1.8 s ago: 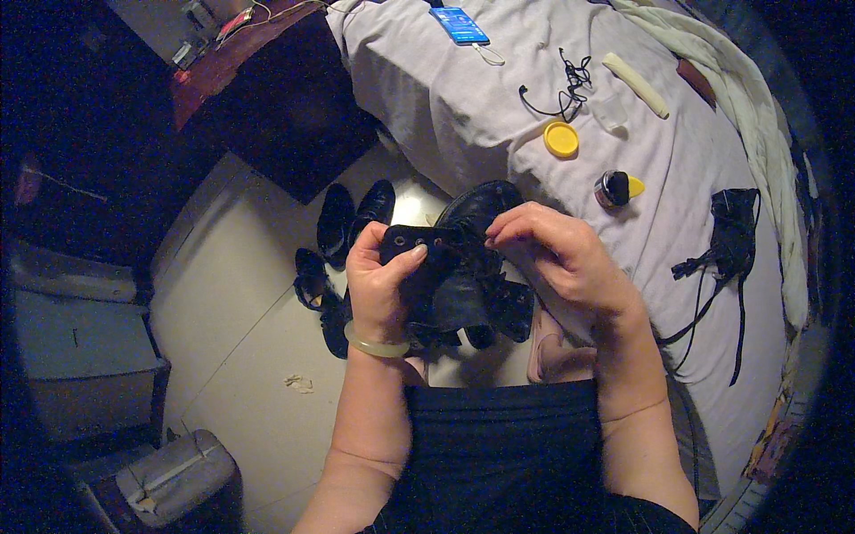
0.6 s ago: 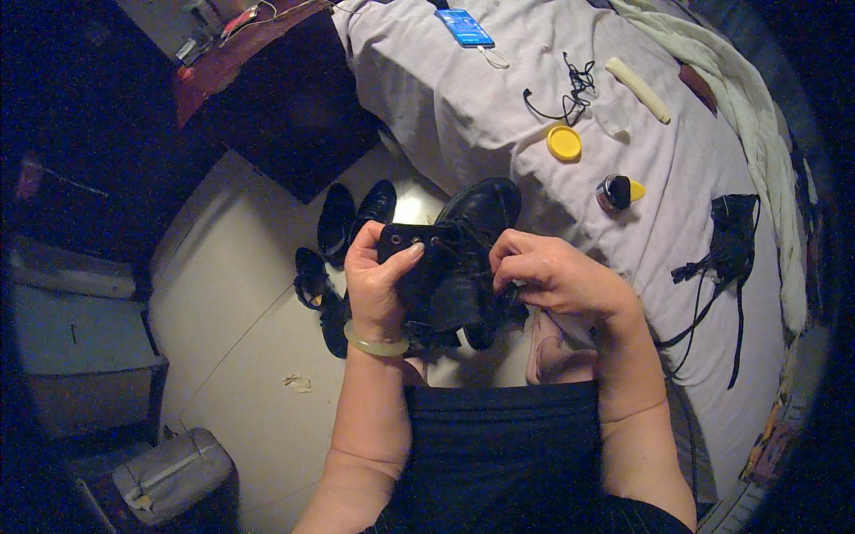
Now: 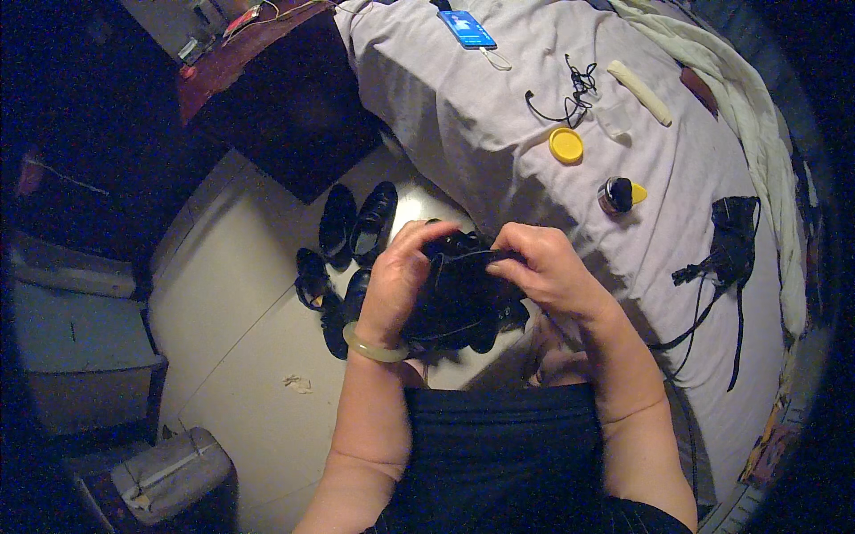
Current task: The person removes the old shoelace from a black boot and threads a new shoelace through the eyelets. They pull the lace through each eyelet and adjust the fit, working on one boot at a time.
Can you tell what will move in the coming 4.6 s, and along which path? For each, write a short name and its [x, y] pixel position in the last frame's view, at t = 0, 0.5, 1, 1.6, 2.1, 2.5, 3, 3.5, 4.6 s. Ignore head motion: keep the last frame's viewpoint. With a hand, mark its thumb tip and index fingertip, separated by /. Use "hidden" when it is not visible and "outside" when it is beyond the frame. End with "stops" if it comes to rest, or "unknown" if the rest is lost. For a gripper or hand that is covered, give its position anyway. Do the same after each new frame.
black leather lace-up boot: [457, 291] [470, 301] [488, 308] [502, 267] [504, 265] [505, 272] stops
black shoelace: [473, 254] [489, 252] [498, 260] [507, 255] [511, 253] [513, 260] [511, 260] [511, 262] [517, 267]
left hand: [453, 258]/[450, 225] [475, 280]/[485, 265] [484, 302]/[490, 281] [489, 328]/[501, 316] [496, 334]/[507, 320] stops
right hand: [493, 266]/[501, 254] [506, 258]/[500, 246] [517, 250]/[508, 247] [529, 277]/[523, 268] [535, 291]/[533, 281] [529, 286]/[531, 272] [527, 276]/[528, 269] [530, 277]/[519, 265] [543, 286]/[532, 269]

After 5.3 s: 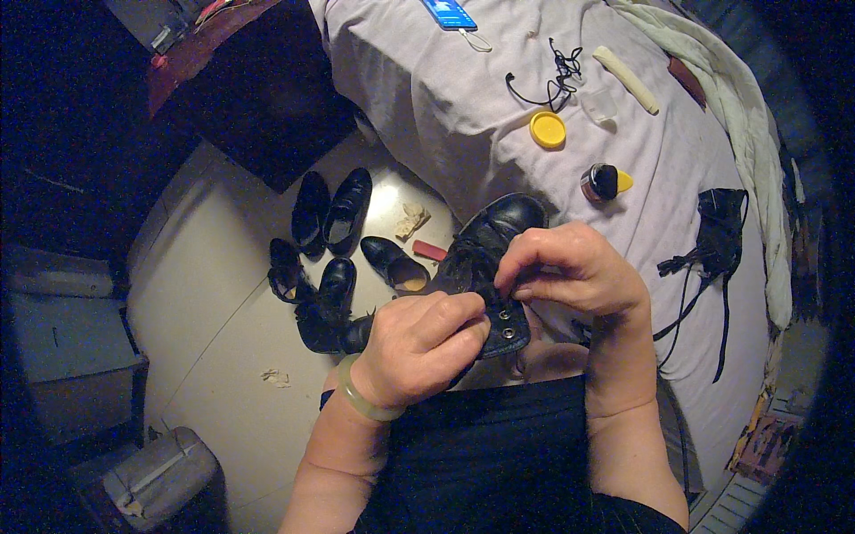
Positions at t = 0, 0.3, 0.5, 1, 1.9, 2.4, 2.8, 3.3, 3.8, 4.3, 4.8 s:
black leather lace-up boot: [479, 269] [478, 270] [476, 271] [476, 274] [445, 326] [448, 321] [438, 302] [434, 294] [437, 286] [402, 268] [418, 245]
black shoelace: [488, 262] [486, 262] [484, 263] [481, 266] hidden hidden [457, 253] [449, 248] [456, 253] [448, 240] [444, 241]
right hand: [519, 300]/[504, 282] [517, 301]/[504, 282] [517, 301]/[502, 284] [514, 306]/[498, 292] [486, 268]/[457, 238] [479, 258]/[453, 229] [469, 267]/[477, 250] [459, 264]/[467, 258] [467, 263]/[475, 252] [511, 264]/[522, 255] [493, 236]/[495, 237]

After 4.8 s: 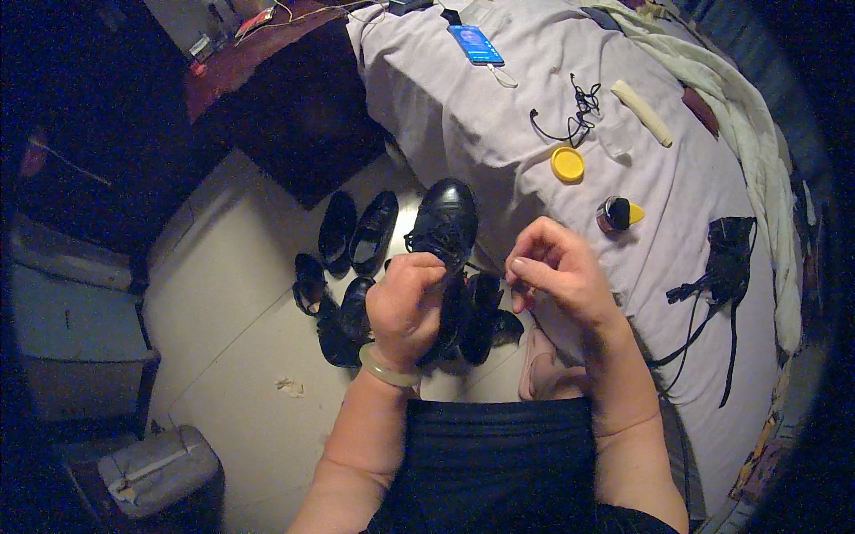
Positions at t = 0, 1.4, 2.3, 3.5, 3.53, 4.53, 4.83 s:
black leather lace-up boot: [446, 267] [479, 257] [493, 242] [450, 251] [449, 250] [417, 230] [425, 236]
black shoelace: [470, 264] [490, 229] [495, 222] [470, 248] [470, 246] [435, 232] [441, 232]
left hand: [439, 279]/[440, 273] [437, 261]/[433, 251] [438, 257]/[467, 255] [387, 252]/[416, 233] [387, 253]/[413, 234] [350, 254]/[370, 223] [360, 253]/[380, 225]
right hand: [514, 261]/[516, 262] [505, 251]/[498, 270] [499, 261]/[513, 276] [502, 311]/[522, 303] [502, 312]/[521, 303] [474, 297]/[481, 305] [491, 261]/[489, 271]

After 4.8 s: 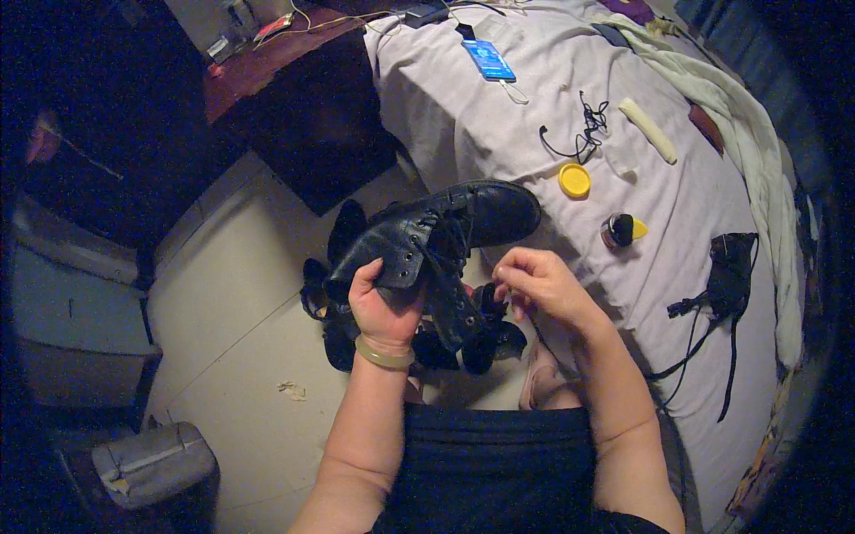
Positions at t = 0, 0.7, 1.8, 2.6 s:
black leather lace-up boot: [436, 246] [465, 261] stops
black shoelace: [452, 243] [493, 252] [498, 249] [500, 241]
left hand: [372, 260]/[393, 234] [417, 269]/[439, 257] [418, 269]/[439, 256] [405, 263]/[428, 245]
right hand: [499, 272]/[497, 282] [510, 235]/[515, 234] [549, 215]/[553, 214] [559, 244]/[559, 245]

